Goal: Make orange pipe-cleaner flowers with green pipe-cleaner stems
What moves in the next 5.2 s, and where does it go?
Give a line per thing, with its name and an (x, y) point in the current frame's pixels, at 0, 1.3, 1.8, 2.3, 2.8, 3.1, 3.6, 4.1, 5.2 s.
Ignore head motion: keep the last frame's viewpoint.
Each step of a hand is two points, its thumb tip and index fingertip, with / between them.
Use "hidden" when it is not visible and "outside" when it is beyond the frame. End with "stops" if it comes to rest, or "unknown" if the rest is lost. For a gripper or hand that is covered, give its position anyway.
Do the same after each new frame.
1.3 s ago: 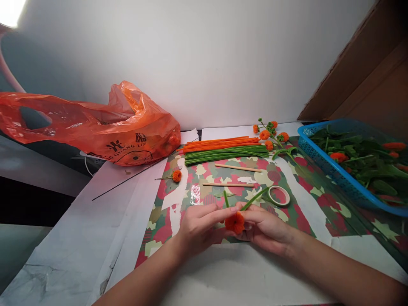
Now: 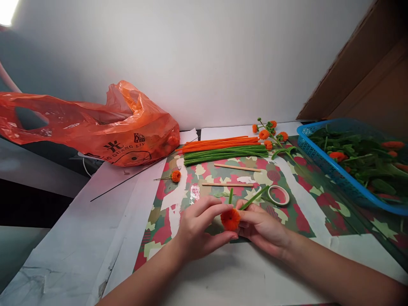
left hand: (239, 237)/(233, 208) (233, 227)/(237, 207) (242, 235)/(228, 198) (231, 215)/(229, 215) (224, 203)/(224, 211) (224, 204)/(224, 212) (226, 207)/(218, 202) (236, 222)/(232, 208) (233, 214)/(233, 210)
right hand: (232, 213)/(237, 211) (231, 215)/(238, 216) (230, 211)/(239, 215) (232, 215)/(235, 223) (230, 222)/(228, 227) (230, 223)/(229, 228) (233, 217)/(237, 226) (235, 214)/(240, 217) (237, 214)/(248, 226)

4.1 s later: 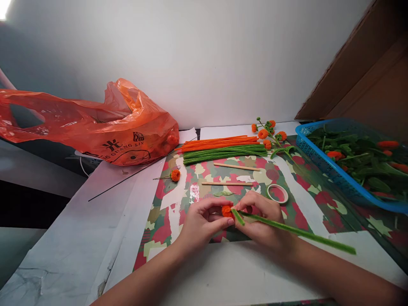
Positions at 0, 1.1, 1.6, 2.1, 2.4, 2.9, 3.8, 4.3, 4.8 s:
orange pipe-cleaner flower with green stem: (229, 212) (230, 208) (227, 206) (227, 212) (228, 214) (226, 213) (226, 215) (225, 204) (224, 202)
left hand: (236, 221)/(232, 206) (233, 212)/(233, 209) (228, 208)/(230, 200) (234, 222)/(231, 206) (232, 220)/(234, 209) (227, 205)/(228, 210) (228, 203)/(226, 210) (230, 215)/(221, 205) (228, 205)/(225, 214)
right hand: (235, 212)/(240, 215) (237, 213)/(248, 224) (237, 211)/(252, 214) (237, 208)/(252, 208) (236, 208)/(252, 205) (232, 212)/(232, 209) (233, 212)/(228, 212) (239, 210)/(228, 211) (237, 206)/(240, 212)

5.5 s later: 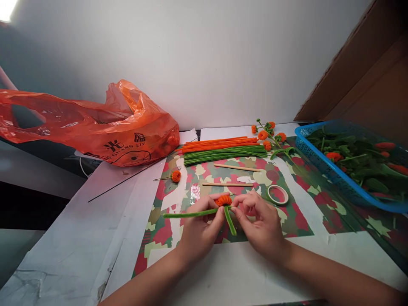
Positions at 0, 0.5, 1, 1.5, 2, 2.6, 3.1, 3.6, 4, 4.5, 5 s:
orange pipe-cleaner flower with green stem: (224, 203) (226, 204) (226, 203) (231, 228) (228, 210) (229, 217) stops
left hand: (224, 207)/(219, 219) (223, 210)/(221, 221) (226, 209)/(221, 220) (232, 210)/(230, 216) (234, 220)/(231, 206) (229, 211)/(227, 216) (231, 215)/(229, 219) (232, 217)/(230, 222) (226, 212)/(227, 217) stops
right hand: (237, 208)/(245, 218) (234, 207)/(246, 205) (226, 211)/(234, 225) (232, 205)/(227, 200) (235, 205)/(236, 207) (238, 222)/(236, 224) (236, 224)/(237, 230) (238, 223)/(231, 230) (240, 219)/(235, 224) (234, 219)/(234, 219) (236, 217)/(233, 218)

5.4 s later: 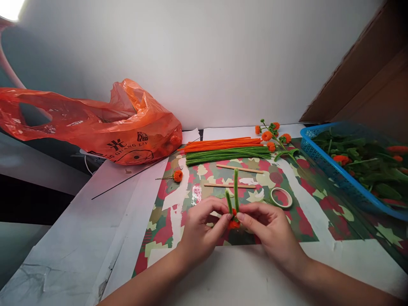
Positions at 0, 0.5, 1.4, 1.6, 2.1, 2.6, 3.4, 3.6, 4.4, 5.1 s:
orange pipe-cleaner flower with green stem: (234, 220) (234, 220) (229, 205) (229, 205) (231, 204) (229, 204) (231, 206) (232, 202) (235, 208) (229, 203)
left hand: (229, 214)/(232, 219) (231, 213)/(231, 213) (224, 205)/(219, 219) (222, 206)/(218, 220) (228, 207)/(230, 224) (227, 211)/(228, 228) (227, 217)/(234, 221) (206, 195)/(223, 207) (228, 216)/(234, 222) (230, 209)/(229, 219)
right hand: (236, 213)/(235, 212) (237, 215)/(234, 221) (239, 214)/(234, 212) (239, 210)/(237, 214) (241, 211)/(233, 214) (237, 210)/(236, 214) (235, 213)/(234, 219) (238, 204)/(238, 211) (236, 216)/(241, 221) (237, 205)/(237, 214)

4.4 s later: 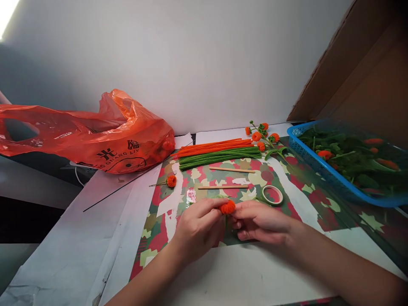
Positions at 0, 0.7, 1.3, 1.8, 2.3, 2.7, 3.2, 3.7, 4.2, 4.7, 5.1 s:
orange pipe-cleaner flower with green stem: (228, 208) (221, 204) (223, 205) (222, 203) (221, 203) (222, 211) (223, 212) (219, 204) (221, 210) (225, 212) (227, 212)
left hand: (221, 217)/(227, 222) (223, 210)/(222, 220) (222, 201)/(216, 213) (220, 206)/(221, 212) (220, 205)/(218, 212) (220, 206)/(217, 217) (225, 214)/(216, 217) (217, 206)/(215, 198) (223, 210)/(222, 204) (229, 216)/(221, 216) (232, 220)/(223, 221)
right hand: (228, 217)/(234, 221) (229, 205)/(230, 214) (231, 206)/(230, 202) (225, 221)/(217, 223) (228, 219)/(220, 221) (231, 215)/(216, 206) (226, 210)/(223, 207) (223, 225)/(219, 218) (232, 213)/(224, 212) (234, 208)/(226, 210) (233, 207)/(226, 208)

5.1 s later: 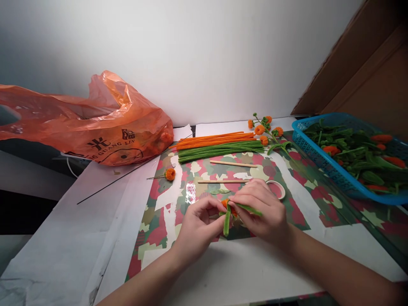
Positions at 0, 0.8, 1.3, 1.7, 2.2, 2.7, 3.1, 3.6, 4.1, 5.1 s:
orange pipe-cleaner flower with green stem: (229, 207) (221, 201) (222, 204) (222, 204) (223, 205) (223, 209) (225, 207) (225, 210) (227, 208) (223, 206)
left hand: (234, 215)/(224, 216) (227, 208)/(220, 212) (229, 210)/(221, 212) (228, 210)/(221, 213) (225, 208)/(222, 211) (229, 218)/(222, 213) (229, 213)/(219, 207) (229, 214)/(219, 213) (231, 217)/(225, 229) (224, 213)/(224, 224)
right hand: (236, 203)/(229, 204) (234, 216)/(222, 216) (235, 211)/(230, 214) (232, 215)/(226, 216) (234, 214)/(225, 215) (234, 213)/(224, 211) (233, 210)/(227, 213) (234, 209)/(228, 214) (234, 212)/(230, 219) (233, 203)/(235, 214)

